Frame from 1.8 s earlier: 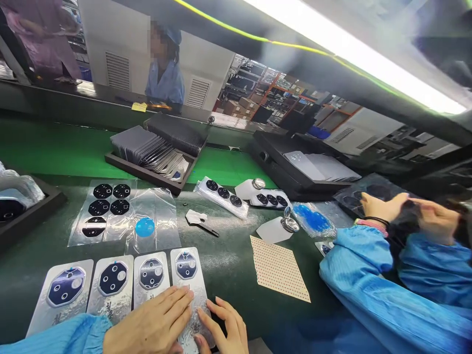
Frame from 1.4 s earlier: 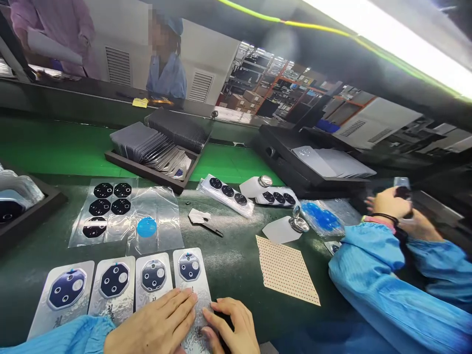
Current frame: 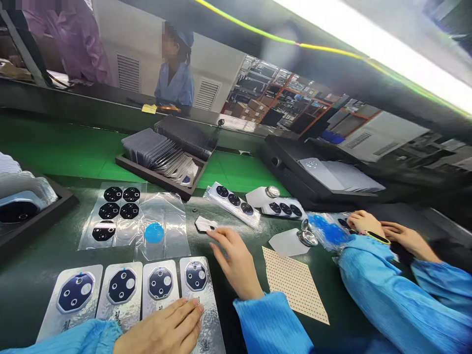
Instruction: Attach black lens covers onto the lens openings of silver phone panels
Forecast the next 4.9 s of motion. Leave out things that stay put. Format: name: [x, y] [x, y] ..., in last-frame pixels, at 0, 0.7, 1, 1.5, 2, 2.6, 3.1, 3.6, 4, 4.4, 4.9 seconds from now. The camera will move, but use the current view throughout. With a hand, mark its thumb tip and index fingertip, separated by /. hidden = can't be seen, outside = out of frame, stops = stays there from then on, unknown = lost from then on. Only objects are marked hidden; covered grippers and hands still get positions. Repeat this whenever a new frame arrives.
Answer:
black tool with white wipe: [207, 226] [200, 283] [200, 320] outside [318, 232] [310, 232] [249, 268] [207, 289] stops
left hand: outside/[202, 323] [194, 305]/[186, 267] [195, 307]/[190, 303] [204, 340]/[209, 352] [190, 346]/[195, 349] [178, 336]/[201, 321] outside/[203, 319] outside/[204, 319] stops
right hand: [214, 243]/[206, 234] [204, 285]/[192, 278] [196, 322]/[188, 292] outside/[188, 339] [333, 239]/[328, 240] [316, 235]/[314, 237] [254, 266]/[248, 263] [210, 289]/[203, 286] stops

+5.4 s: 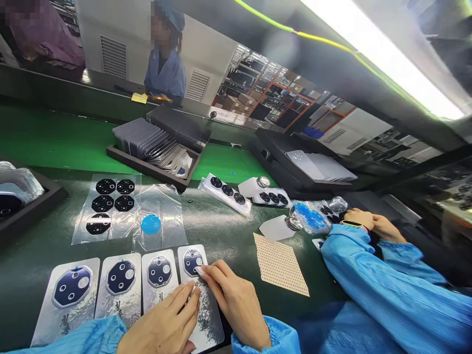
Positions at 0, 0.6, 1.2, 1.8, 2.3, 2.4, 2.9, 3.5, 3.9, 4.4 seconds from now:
black tool with white wipe: [203, 273] [196, 268] [195, 268] [177, 282] [168, 285] [166, 286] [169, 283] [166, 282] [160, 277] [160, 278]
left hand: [200, 339]/[200, 303] [200, 341]/[198, 303] [200, 340]/[199, 302] [200, 341]/[197, 308] [199, 347]/[200, 310] [199, 346]/[200, 311] [199, 346]/[200, 309] [199, 346]/[199, 310] [199, 347]/[203, 315] [199, 344]/[200, 316]
right hand: [208, 275]/[202, 273] [200, 268]/[195, 265] [199, 268]/[195, 266] [184, 280]/[178, 278] [172, 281]/[171, 284] [170, 281]/[169, 283] [172, 281]/[171, 284] [172, 282]/[169, 285] [164, 275]/[162, 276] [165, 276]/[163, 277]

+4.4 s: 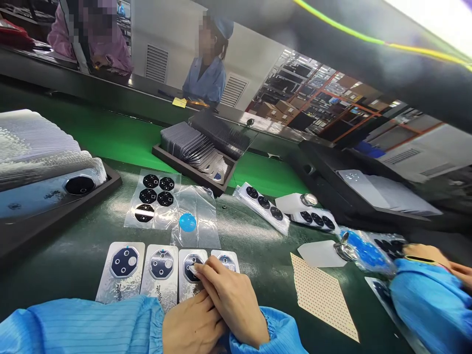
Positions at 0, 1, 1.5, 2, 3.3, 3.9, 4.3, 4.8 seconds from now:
black tool with white wipe: [195, 270] [186, 279] [167, 277] [166, 276] [162, 267] [160, 267] [161, 266] [131, 274]
left hand: [230, 344]/[231, 317] outside/[218, 329] outside/[207, 337] outside/[202, 338] outside/[200, 348] [202, 353]/[208, 341] outside/[199, 346] outside/[160, 339]
right hand: [200, 270]/[197, 270] [191, 276]/[185, 276] [173, 277]/[169, 276] [172, 277]/[168, 276] [167, 268]/[162, 267] [163, 270]/[160, 268] [164, 264]/[161, 264] [138, 279]/[131, 274]

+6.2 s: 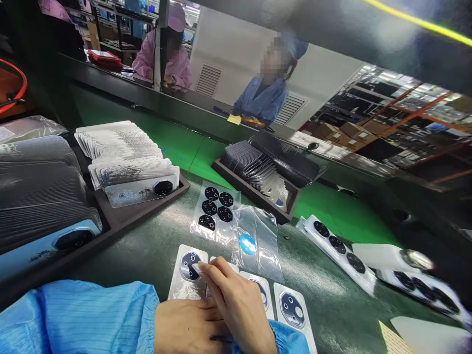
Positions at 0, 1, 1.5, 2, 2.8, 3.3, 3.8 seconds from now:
black tool with white wipe: [199, 270] [192, 266] [216, 263] [198, 268] [194, 267] stops
left hand: outside/[228, 352] outside outside/[233, 350] outside outside outside outside
right hand: [206, 270]/[200, 271] [202, 273]/[195, 270] [223, 263]/[214, 260] [210, 272]/[200, 270] [203, 270]/[194, 264] stops

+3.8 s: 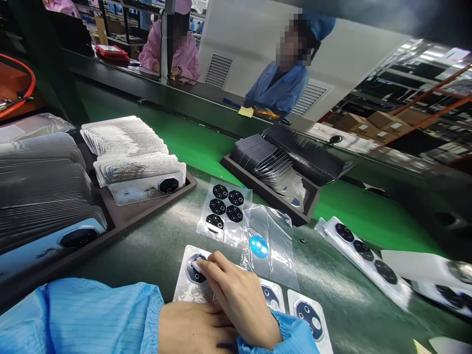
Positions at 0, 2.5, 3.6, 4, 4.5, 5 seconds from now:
black tool with white wipe: [199, 267] [309, 256] [353, 291] stops
clear protective film with blue tab: [308, 320] [308, 320] [308, 320] [308, 325] outside hidden
right hand: [208, 269]/[198, 266] [334, 264]/[323, 254] [317, 295]/[317, 298] [341, 343]/[333, 350] [326, 334]/[322, 332] [272, 282]/[269, 280]

